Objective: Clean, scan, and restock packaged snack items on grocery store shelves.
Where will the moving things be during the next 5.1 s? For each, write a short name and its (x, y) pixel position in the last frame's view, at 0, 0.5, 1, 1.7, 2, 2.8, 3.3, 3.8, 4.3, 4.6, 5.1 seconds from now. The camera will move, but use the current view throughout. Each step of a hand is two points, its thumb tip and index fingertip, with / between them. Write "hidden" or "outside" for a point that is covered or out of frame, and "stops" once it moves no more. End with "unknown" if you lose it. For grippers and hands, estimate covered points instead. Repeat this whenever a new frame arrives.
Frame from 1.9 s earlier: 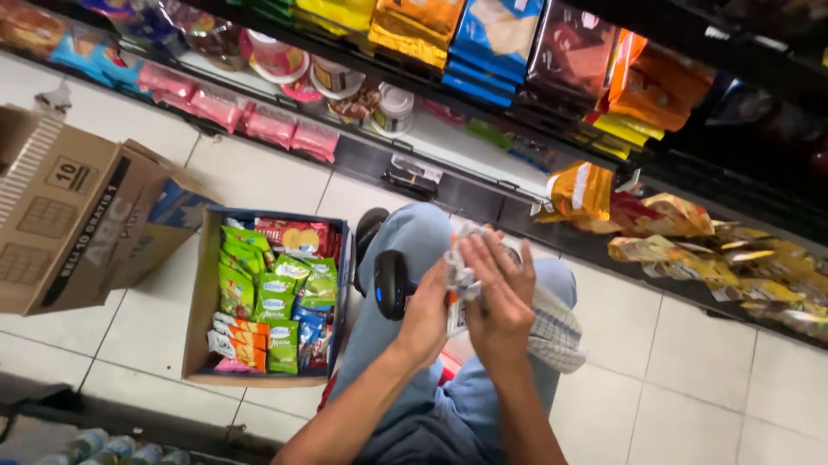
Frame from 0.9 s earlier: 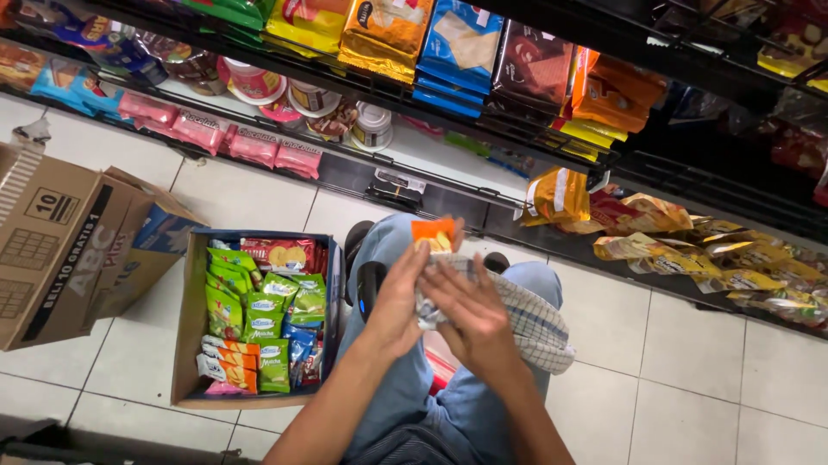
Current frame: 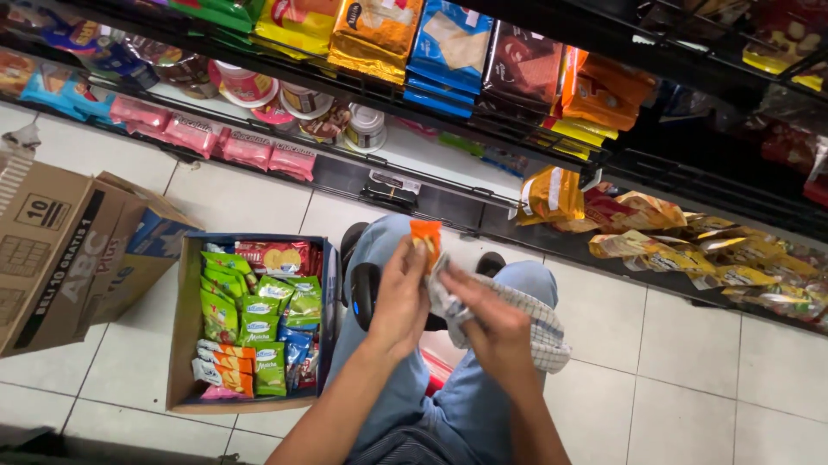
black handheld barcode scanner: (364, 294) (364, 294) (364, 294) (364, 294) (364, 294) (364, 294) (364, 294) (416, 282) (450, 280) (450, 280) (419, 281)
orange and white snack bar: (426, 248) (435, 277) (437, 295) (417, 257) (423, 253) (413, 253) (367, 241) (346, 215) (369, 225) (366, 227) (344, 227)
left hand: (421, 246)/(436, 238) (419, 245)/(464, 230) (426, 257)/(466, 243) (386, 233)/(431, 214) (394, 232)/(444, 218) (387, 224)/(418, 206) (354, 230)/(359, 197) (341, 221)/(336, 194) (354, 234)/(348, 203) (351, 235)/(345, 204) (337, 237)/(330, 214)
right hand: (463, 313)/(447, 274) (454, 309)/(444, 267) (457, 281)/(448, 247) (436, 339)/(422, 305) (433, 333)/(424, 302) (460, 312)/(451, 288) (437, 283)/(452, 242) (418, 316)/(425, 290) (431, 308)/(430, 303) (433, 308)/(431, 306) (415, 316)/(428, 292)

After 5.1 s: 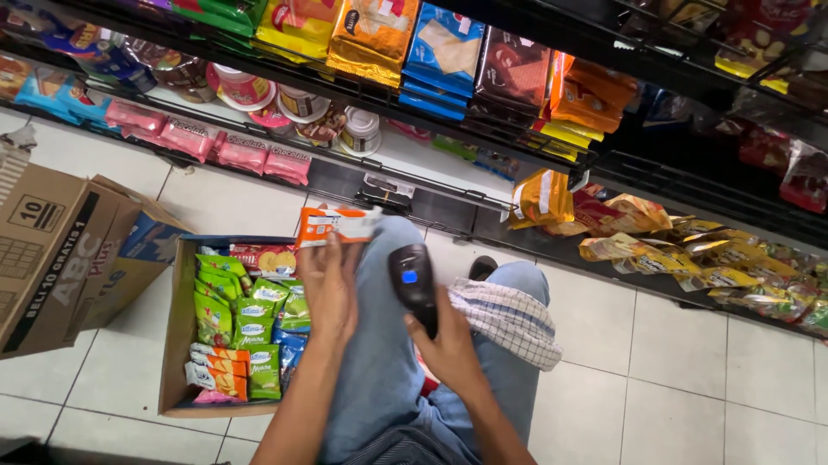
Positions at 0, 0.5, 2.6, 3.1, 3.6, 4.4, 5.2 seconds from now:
checkered cleaning cloth: (507, 319) (507, 319) (507, 319) (507, 319) (507, 319) (528, 314) (562, 303)
black handheld barcode scanner: (413, 280) (371, 344) stops
orange and white snack bar: (338, 226) (389, 247) outside outside outside hidden hidden
orange and white snack bar: (216, 380) (216, 380) hidden hidden hidden (261, 355) (236, 339)
left hand: (331, 236)/(323, 213) (378, 268)/(405, 249) unknown
right hand: (409, 316)/(421, 292) (417, 300)/(418, 270) outside outside (639, 23)/outside (491, 302)/(491, 266) (490, 302)/(468, 273)

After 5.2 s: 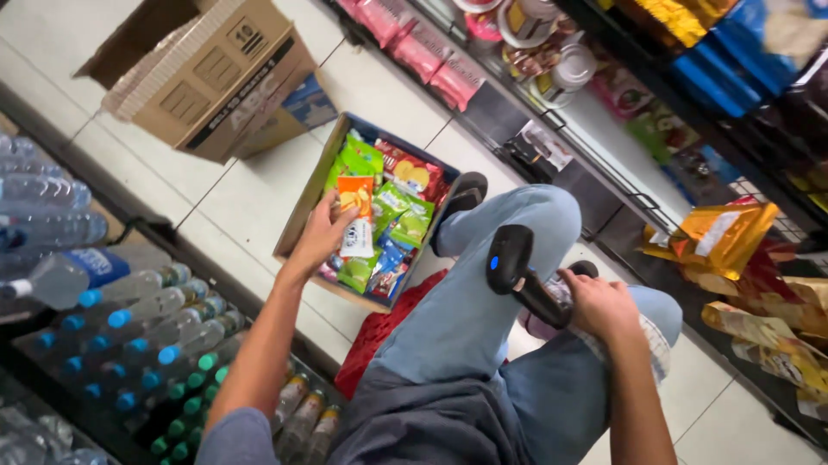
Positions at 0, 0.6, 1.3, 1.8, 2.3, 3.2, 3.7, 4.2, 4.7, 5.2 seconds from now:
checkered cleaning cloth: (640, 341) (578, 332) (604, 366) (602, 358) (591, 358) (596, 363) (600, 371) (603, 370) (595, 371) (593, 367)
orange and white snack bar: (356, 216) (500, 217) (530, 301) (513, 305) (538, 249) (545, 267) (546, 273) (527, 306) (525, 283) (524, 268)
left hand: (357, 211)/(356, 200) (490, 189)/(521, 192) (534, 264)/(556, 271) (517, 270)/(530, 281) (524, 235)/(553, 249) (550, 256)/(557, 254) (548, 233)/(588, 244) (541, 264)/(571, 273) (529, 245)/(562, 261) (541, 237)/(571, 257)
right hand: (570, 306)/(560, 271) (572, 291)/(575, 266) (563, 300)/(585, 268) (559, 300)/(570, 267) (538, 318)/(537, 293) (565, 316)/(570, 282) (558, 324)/(571, 310) (564, 297)/(582, 272) (547, 310)/(558, 281) (544, 326)/(548, 298)

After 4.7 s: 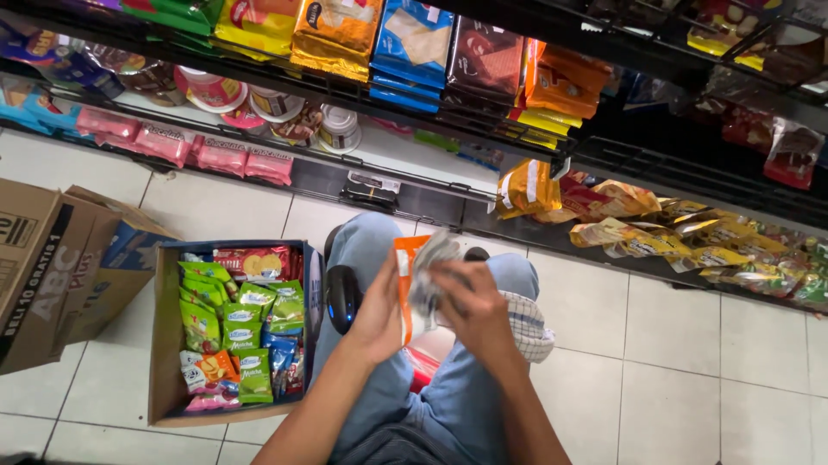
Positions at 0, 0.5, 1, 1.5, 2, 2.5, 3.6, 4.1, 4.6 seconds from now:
black handheld barcode scanner: (342, 298) (342, 298) (342, 298) (342, 298) (383, 282) (409, 280) (367, 335) stops
orange and white snack bar: (410, 287) (396, 277) (398, 257) (351, 241) (294, 228) (318, 238) (369, 258) (457, 214) outside
left hand: (393, 253)/(433, 247) (392, 244)/(435, 241) (386, 233)/(400, 212) (343, 246)/(346, 206) (314, 236)/(295, 204) (333, 245)/(329, 213) (360, 274)/(369, 265) (440, 250)/(442, 239) (468, 74)/outside
right hand: (435, 303)/(425, 275) (438, 319)/(422, 297) (447, 316)/(438, 296) (411, 294)/(415, 258) (389, 324)/(397, 284) (397, 315)/(397, 316) (404, 296)/(399, 270) (482, 237)/(481, 204) (827, 18)/outside

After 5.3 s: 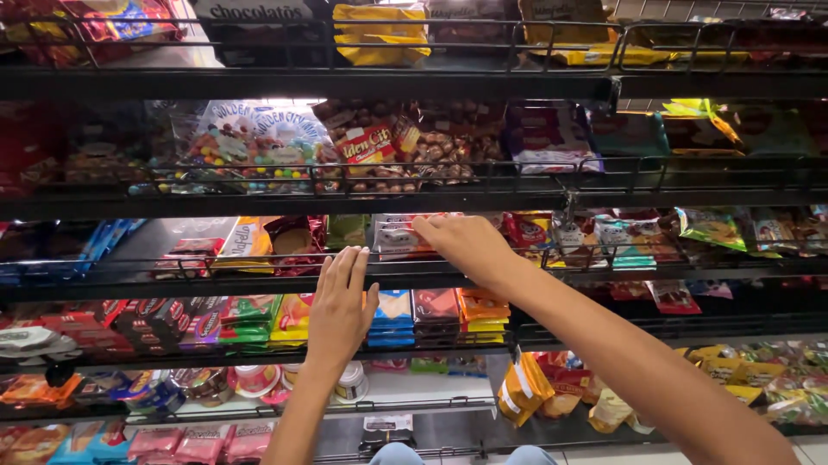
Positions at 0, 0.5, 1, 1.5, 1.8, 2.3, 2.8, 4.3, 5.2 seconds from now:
left hand: (375, 286)/(363, 249) (372, 286)/(362, 247) (370, 286)/(361, 246) (370, 287)/(359, 246) (368, 286)/(358, 245) (364, 290)/(351, 250) (322, 452)/(298, 421) outside outside
right hand: (428, 243)/(426, 232) (427, 241)/(421, 228) (424, 248)/(415, 231) (418, 248)/(413, 228) (415, 242)/(413, 223) (441, 287)/(437, 264) (470, 420)/(464, 410) (479, 458)/(479, 444) outside

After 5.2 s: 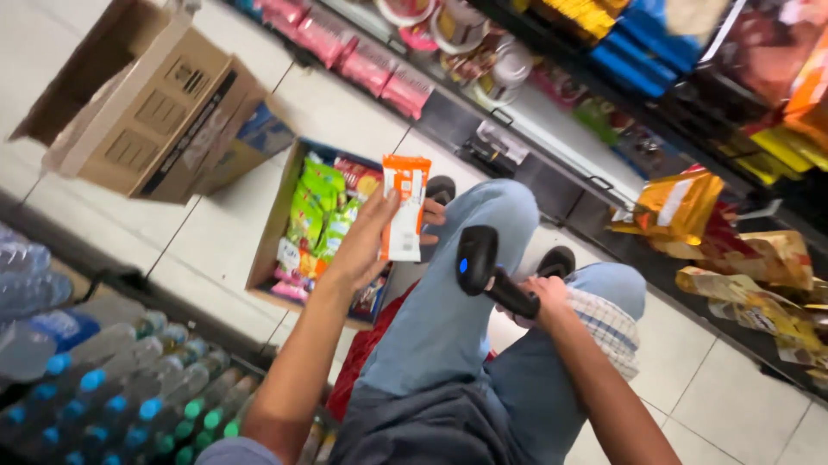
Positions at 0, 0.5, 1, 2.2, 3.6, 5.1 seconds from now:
checkered cleaning cloth: (600, 329) (592, 282) (601, 315) (591, 335) (571, 335) (611, 341)
orange and white snack bar: (404, 208) (508, 247) (514, 304) (538, 250) (511, 253) (513, 310)
left hand: (395, 190)/(421, 182) (496, 215)/(536, 214) (521, 267)/(542, 256) (521, 240)/(549, 225) (512, 225)/(531, 209) (510, 271)/(540, 272)
right hand: (522, 315)/(521, 296) (596, 271)/(604, 256) (541, 303)/(560, 265) (525, 321)/(523, 289) (568, 346)/(548, 323) (544, 306)/(557, 267)

